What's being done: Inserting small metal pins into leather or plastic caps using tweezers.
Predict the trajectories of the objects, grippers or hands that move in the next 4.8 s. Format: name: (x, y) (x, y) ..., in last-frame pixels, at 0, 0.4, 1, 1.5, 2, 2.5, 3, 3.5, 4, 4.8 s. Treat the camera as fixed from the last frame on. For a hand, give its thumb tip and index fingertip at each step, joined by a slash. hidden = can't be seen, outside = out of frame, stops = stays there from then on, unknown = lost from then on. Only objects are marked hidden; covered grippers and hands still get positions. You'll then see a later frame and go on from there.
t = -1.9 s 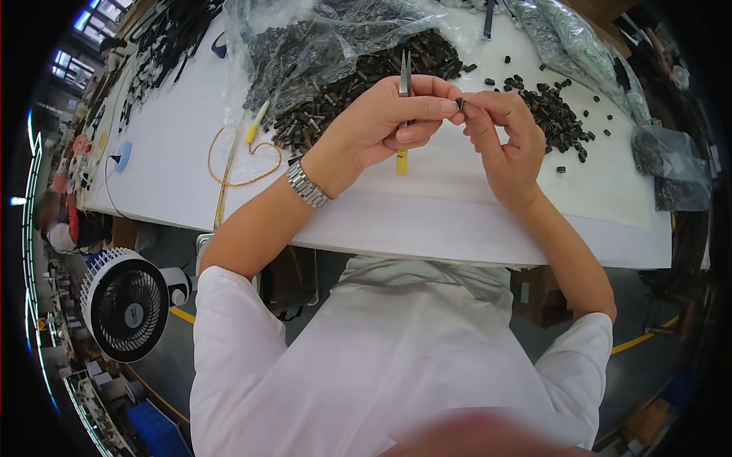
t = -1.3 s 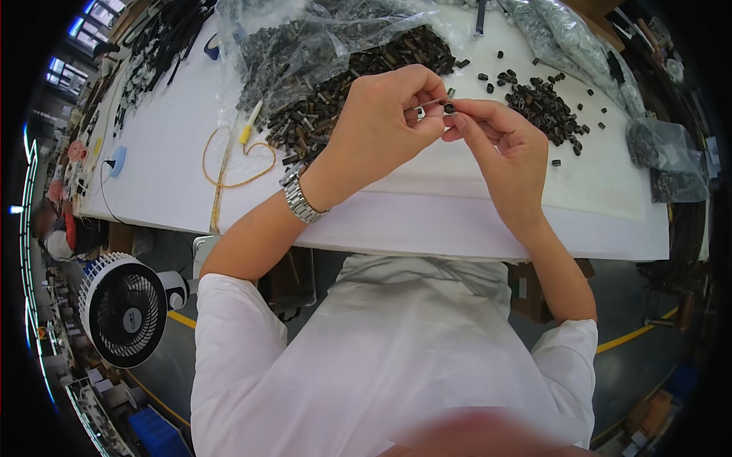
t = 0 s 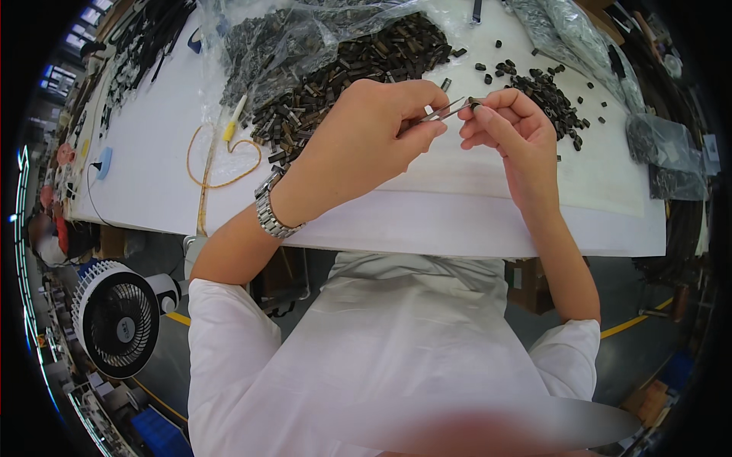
metal tweezers with yellow end: (426, 118) (448, 121) (449, 113) (452, 156) (456, 145) (458, 164) (450, 164) (460, 170) (440, 157) (470, 176)
small dark leather cap: (472, 103) (459, 115) (460, 115) (469, 158) (471, 149) (465, 165) (458, 164) (473, 166) (487, 169) (481, 178)
left hand: (439, 128)/(440, 113) (439, 132)/(446, 117) (426, 121)/(436, 114) (438, 160)/(437, 166) (453, 145)/(445, 169) (448, 165)/(445, 167) (449, 161)/(433, 184) (450, 174)/(454, 166) (444, 167)/(445, 165) (460, 177)/(455, 176)
right hand: (484, 109)/(478, 105) (466, 127)/(467, 116) (461, 123)/(462, 105) (480, 154)/(459, 154) (477, 161)/(464, 138) (468, 172)/(464, 167) (458, 180)/(452, 157) (475, 179)/(469, 159) (482, 183)/(490, 157) (479, 191)/(477, 186)

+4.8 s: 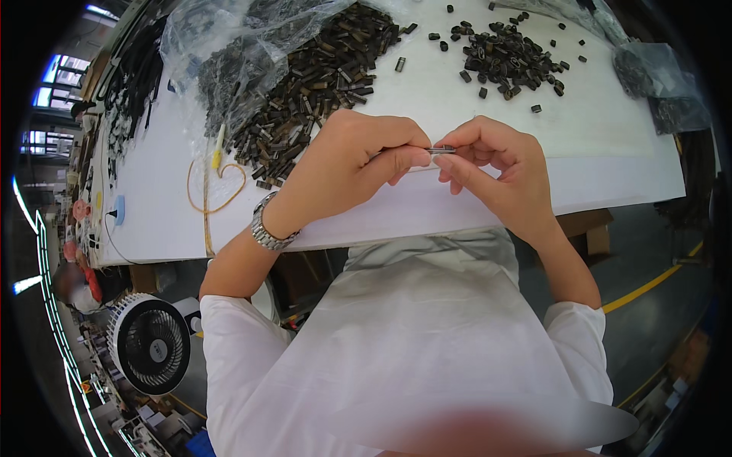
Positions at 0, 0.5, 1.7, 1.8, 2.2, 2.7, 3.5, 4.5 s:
metal tweezers with yellow end: (433, 150) (386, 84) (364, 85) (366, 88) (358, 93) (363, 87) (381, 87) (364, 86)
small dark leather cap: hidden hidden (389, 77) (391, 81) (395, 94) (390, 95) (395, 85) (382, 83)
left hand: (422, 153)/(419, 153) (380, 91)/(382, 110) (383, 87)/(384, 82) (376, 91)/(378, 77) (379, 95)/(384, 80) (385, 100)/(388, 92) (386, 91)/(377, 88) (370, 90)/(363, 88)
right hand: (447, 163)/(445, 159) (493, 98)/(489, 87) (399, 66)/(394, 76) (404, 69)/(399, 85) (411, 90)/(400, 98) (409, 92)/(400, 101) (401, 86)/(404, 90) (388, 85)/(385, 87)

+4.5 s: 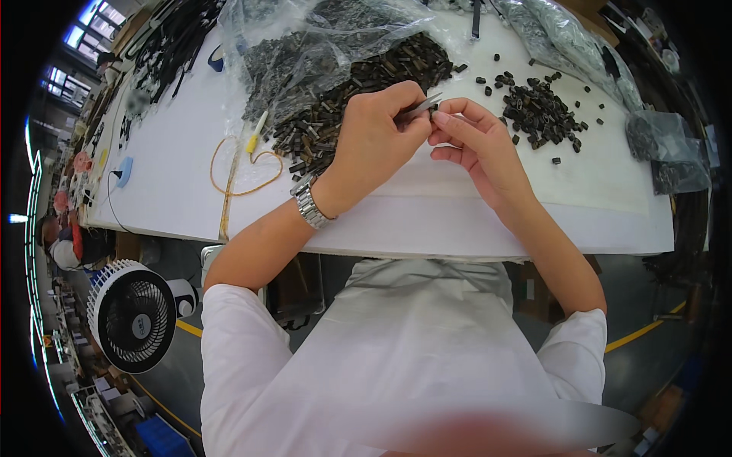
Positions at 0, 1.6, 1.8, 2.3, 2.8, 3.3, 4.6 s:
metal tweezers with yellow end: (416, 110) (412, 119) (417, 129) (429, 133) (384, 111) (397, 103) (433, 118)
small dark leather cap: (433, 111) (446, 141) (444, 151) (438, 122) (431, 94) (438, 112) (475, 138)
left hand: (422, 115)/(415, 112) (438, 133)/(435, 130) (441, 153)/(436, 149) (439, 148)/(430, 145) (424, 96)/(426, 95) (435, 120)/(426, 113) (432, 129)/(446, 121)
right hand: (440, 114)/(435, 115) (454, 137)/(449, 137) (450, 157)/(450, 157) (445, 153)/(446, 152) (440, 98)/(440, 90) (451, 121)/(441, 105) (480, 144)/(475, 138)

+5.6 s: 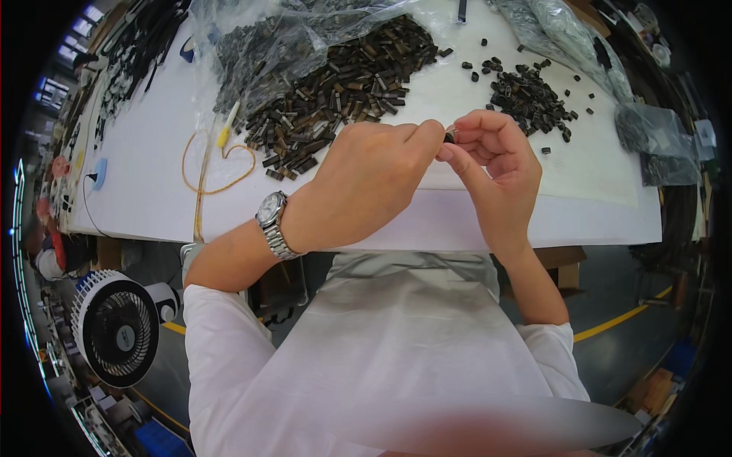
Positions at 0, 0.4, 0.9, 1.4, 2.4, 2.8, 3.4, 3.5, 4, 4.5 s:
metal tweezers with yellow end: hidden hidden (437, 163) (435, 173) (431, 195) (434, 201) (432, 214) (422, 209) (437, 222) (431, 213)
small dark leather cap: (450, 137) (451, 138) (446, 167) (452, 182) (440, 193) (445, 194) (450, 210) (452, 208) (452, 218) hidden
left hand: (423, 155)/(426, 144) (419, 147)/(426, 145) (423, 159)/(414, 160) (427, 178)/(417, 183) (427, 198)/(419, 213) (430, 207)/(428, 207) (419, 216)/(425, 210) (418, 217)/(421, 209) (422, 223)/(420, 215) (416, 217)/(412, 208)
right hand: (445, 144)/(455, 124) (450, 145)/(451, 124) (456, 177)/(448, 141) (447, 195)/(443, 156) (453, 201)/(444, 182) (452, 205)/(443, 191) (462, 208)/(446, 197) (464, 208)/(452, 195) (464, 223)/(460, 210) unknown

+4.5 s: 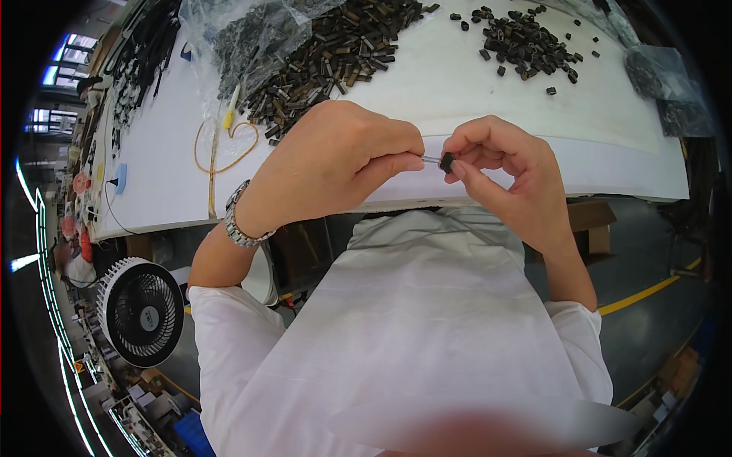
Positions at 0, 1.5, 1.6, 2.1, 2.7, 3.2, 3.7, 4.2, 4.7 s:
metal tweezers with yellow end: (428, 159) (443, 147) (438, 146) (429, 127) (397, 71) (383, 64) (375, 50) stops
small dark leather cap: hidden (454, 148) (448, 146) (457, 147) (521, 89) hidden hidden hidden hidden
left hand: (412, 164)/(408, 156) (437, 150)/(431, 172) (437, 151)/(430, 170) (454, 142)/(444, 145) (416, 83)/(410, 89) (380, 70)/(383, 56) (391, 60)/(390, 52) (402, 62)/(403, 50) (407, 57)/(406, 50)

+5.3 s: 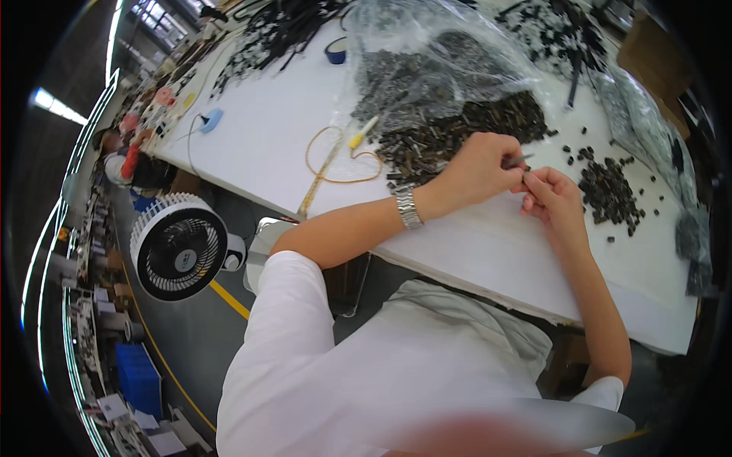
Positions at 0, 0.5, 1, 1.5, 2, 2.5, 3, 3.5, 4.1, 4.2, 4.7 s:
metal tweezers with yellow end: (515, 161) (517, 161) (510, 159) (504, 159) (503, 159) (513, 184) (508, 171) (510, 180) (508, 181) (508, 179) (496, 156)
small dark leather cap: (527, 169) (530, 167) (523, 163) (526, 167) (519, 172) (527, 171) (523, 172) (524, 177) (523, 179) (525, 179) (529, 192)
left hand: (519, 173)/(513, 167) (526, 173)/(517, 169) (519, 170)/(509, 164) (520, 166)/(517, 160) (517, 170)/(512, 167) (515, 169)/(520, 164) (516, 166)/(520, 159) (511, 175)/(522, 167) (511, 176)/(523, 170) (514, 174)/(524, 168) (528, 189)/(524, 186)
right hand: (530, 173)/(524, 178) (537, 168)/(532, 174) (528, 168)/(525, 170) (533, 170)/(527, 172) (529, 175)/(522, 176) (538, 157)/(525, 165) (536, 160)/(523, 168) (536, 168)/(522, 176) (535, 176)/(521, 179) (536, 178)/(522, 179) (535, 194)/(532, 193)

